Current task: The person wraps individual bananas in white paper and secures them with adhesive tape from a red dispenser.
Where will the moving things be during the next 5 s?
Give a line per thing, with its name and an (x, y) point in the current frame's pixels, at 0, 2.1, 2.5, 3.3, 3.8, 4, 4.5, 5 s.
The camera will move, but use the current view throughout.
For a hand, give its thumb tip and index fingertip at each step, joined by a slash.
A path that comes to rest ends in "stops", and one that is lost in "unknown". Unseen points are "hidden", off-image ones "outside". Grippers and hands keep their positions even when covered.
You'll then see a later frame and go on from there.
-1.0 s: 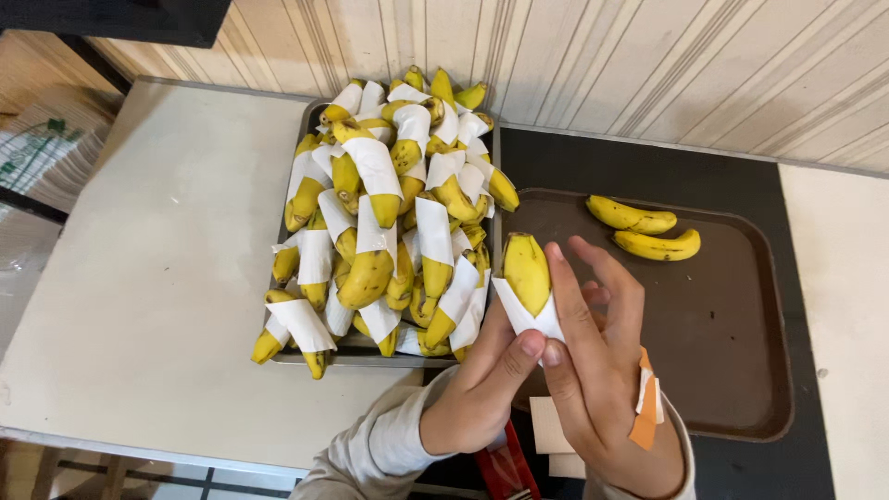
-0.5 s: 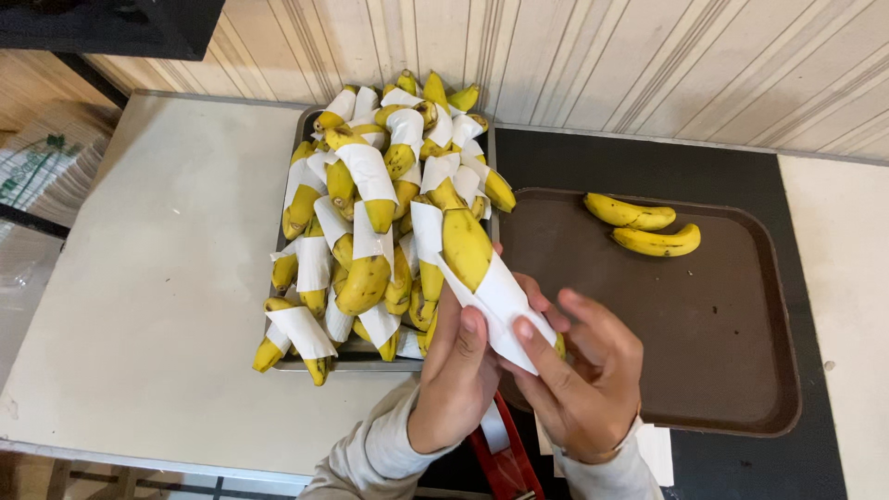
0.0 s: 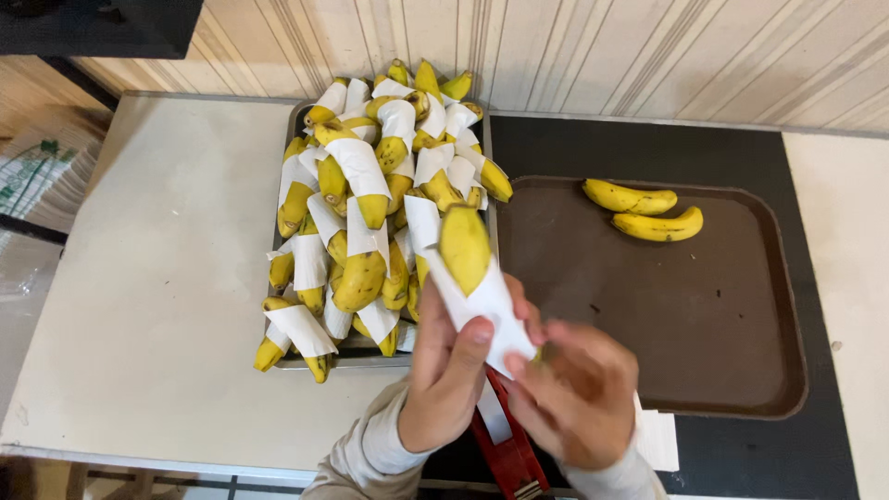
banana wrapped in white paper: (481, 289) (477, 318) (536, 315) (534, 316) (517, 321) (519, 316) (511, 386) (411, 137)
left hand: (481, 330)/(486, 282) (489, 377)/(485, 315) (544, 378)/(530, 297) (543, 374)/(535, 291) (511, 384)/(519, 301) (517, 377)/(456, 264) (473, 428)/(527, 301) (408, 183)/(409, 135)
right hand: (516, 372)/(520, 357) outside/(614, 468) (571, 428)/(630, 391) (542, 342)/(590, 288) outside/(535, 483) outside outside (613, 397)/(619, 373)

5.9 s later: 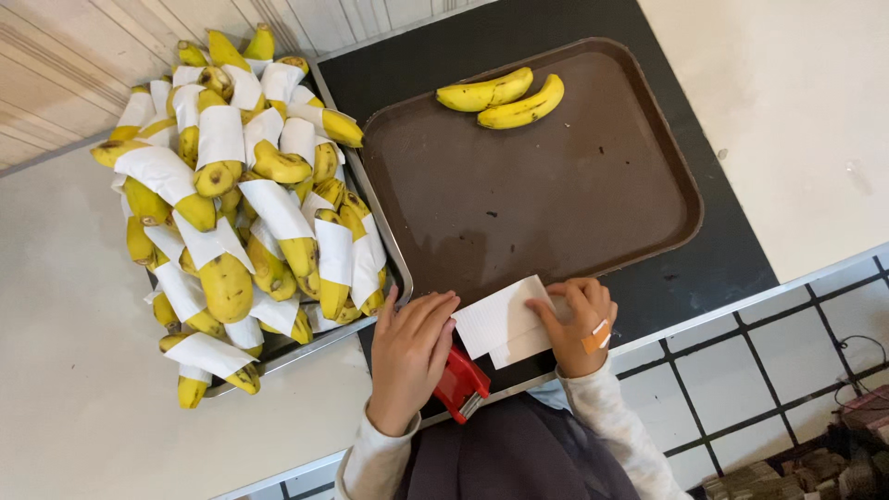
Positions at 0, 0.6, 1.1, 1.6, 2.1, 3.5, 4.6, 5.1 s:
small yellow banana: (524, 108) (524, 108) (524, 108) (524, 108) (501, 131) (396, 332) (415, 386) (418, 386)
white paper napkin: (501, 317) (508, 330) (505, 341) (439, 278) (415, 266) (409, 294) (402, 373) (408, 373)
left hand: (452, 325)/(459, 306) (475, 338)/(486, 332) (467, 346)/(483, 339) (403, 317)/(425, 292) (389, 311)/(411, 321) (343, 448)/(353, 313) (423, 389)/(436, 349) (420, 391)/(417, 322)
right hand: (530, 305)/(549, 298) (544, 313)/(569, 298) (536, 327)/(562, 310) (491, 238)/(493, 241) (517, 158)/(516, 127) (408, 379)/(426, 328) (431, 397)/(422, 410) (428, 393)/(422, 394)

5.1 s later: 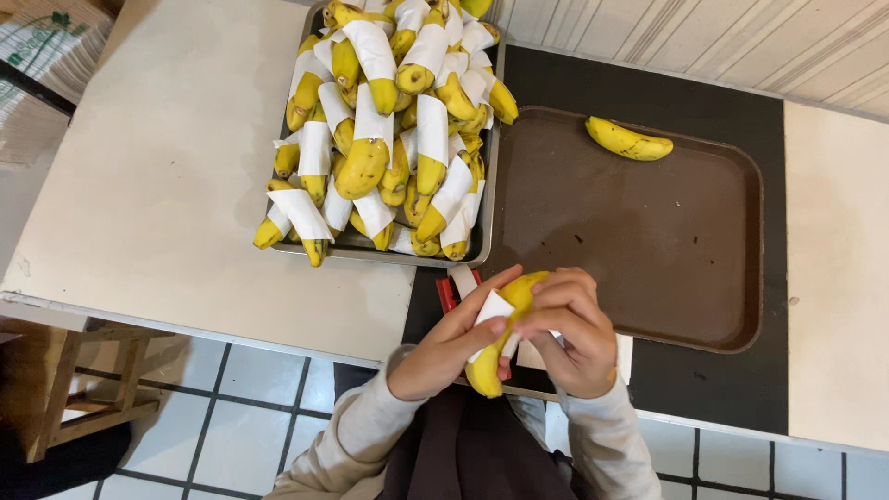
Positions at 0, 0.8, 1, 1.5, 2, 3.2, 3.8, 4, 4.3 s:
small yellow banana: (497, 328) (497, 324) (493, 323) (500, 329) (443, 334) (452, 326) (497, 315) (517, 310) (535, 304)
white paper napkin: (493, 314) (485, 324) (481, 329) (497, 330) (440, 341) (447, 336) (492, 321) (514, 314) (531, 313)
left hand: (504, 330)/(517, 280) (501, 339)/(506, 272) (514, 357)/(497, 277) (487, 329)/(502, 286) (427, 343)/(438, 297) (436, 344)/(445, 297) (473, 330)/(486, 273) (499, 321)/(511, 265) (517, 325)/(527, 266)
right hand: (520, 332)/(512, 331) (497, 310)/(490, 288) (490, 317)/(494, 283) (529, 298)/(535, 269) (489, 397)/(494, 363) (495, 409)/(506, 420) (507, 408)/(515, 420) (564, 410)/(560, 404) (555, 378)/(547, 374)

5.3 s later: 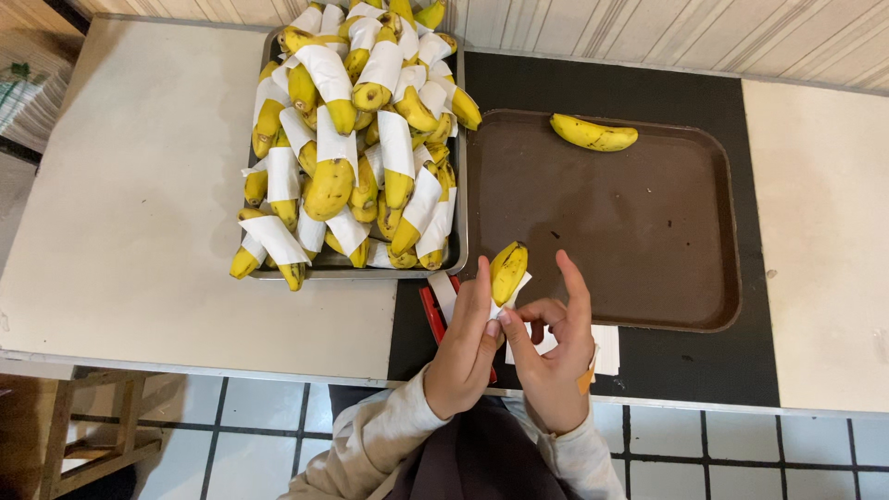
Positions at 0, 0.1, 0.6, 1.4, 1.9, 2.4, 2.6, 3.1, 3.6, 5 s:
small yellow banana: (504, 292) (507, 295) (511, 310) (480, 315) (361, 51) (350, 36) (347, 31) (340, 21) stops
small yellow banana: (593, 135) (593, 135) (593, 135) (593, 135) (582, 129) (585, 155) (573, 192) (491, 344) (517, 355) (532, 321)
white paper napkin: (504, 307) (505, 308) (514, 318) (478, 315) (362, 59) hidden hidden hidden (340, 3) (340, 3)
white paper napkin: (597, 349) (597, 349) (597, 349) (597, 349) (597, 349) (597, 349) (597, 349) (564, 344) (572, 338) (527, 347)
left hand: (497, 325)/(484, 267) (497, 327)/(487, 268) (497, 330)/(491, 274) (457, 322)/(477, 268) (379, 73)/(347, 4) (400, 28)/(381, 14) (511, 206)/(489, 141) (494, 362)/(507, 348) (521, 368)/(529, 348) (514, 350)/(530, 308)
right hand: (506, 317)/(561, 262) (507, 318)/(560, 258) (497, 310)/(552, 260) (479, 331)/(492, 259) (577, 163)/(594, 126) (578, 182)/(599, 174) (561, 231)/(566, 210) (572, 361)/(614, 350) (597, 361)/(609, 378) (526, 368)/(540, 315)

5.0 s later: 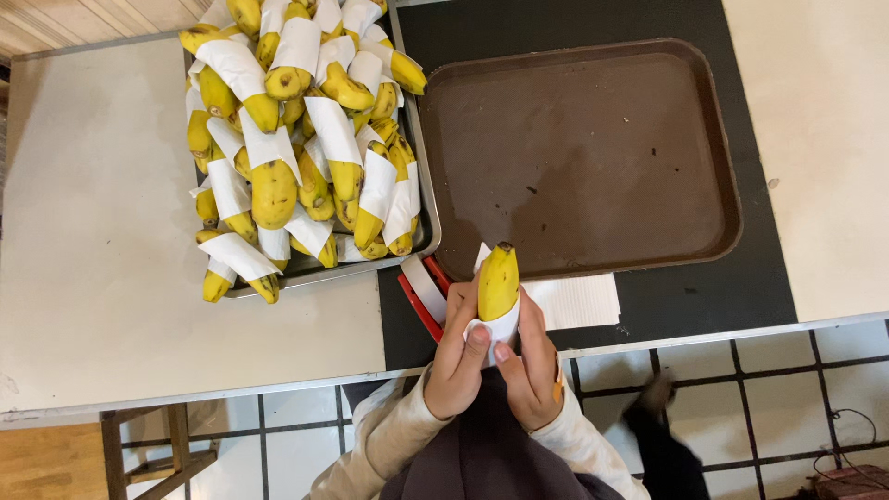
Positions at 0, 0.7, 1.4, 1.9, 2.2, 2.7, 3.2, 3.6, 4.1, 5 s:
small yellow banana: (496, 300) (478, 309) (461, 249) (449, 181) (457, 126) (392, 130) (408, 130) (420, 149) (353, 255) (360, 243)
white paper napkin: (495, 329) (486, 334) (466, 269) (462, 224) (478, 185) (428, 197) (443, 196) (440, 187) (379, 279) (396, 261)
left hand: (480, 336)/(498, 283) (451, 327)/(468, 297) (454, 256)/(473, 244) (435, 210)/(464, 222) (426, 192)/(466, 183) (415, 195)/(413, 153) (418, 188)/(433, 147) (439, 202)/(450, 175) (364, 267)/(394, 244) (415, 274)/(418, 234)
right hand: (501, 348)/(512, 287) (499, 346)/(484, 300) (468, 290)/(489, 241) (462, 237)/(483, 193) (476, 199)/(503, 147) (429, 213)/(455, 196) (441, 215)/(453, 198) (432, 244)/(428, 222) (464, 359)/(471, 340) (478, 383)/(488, 396)

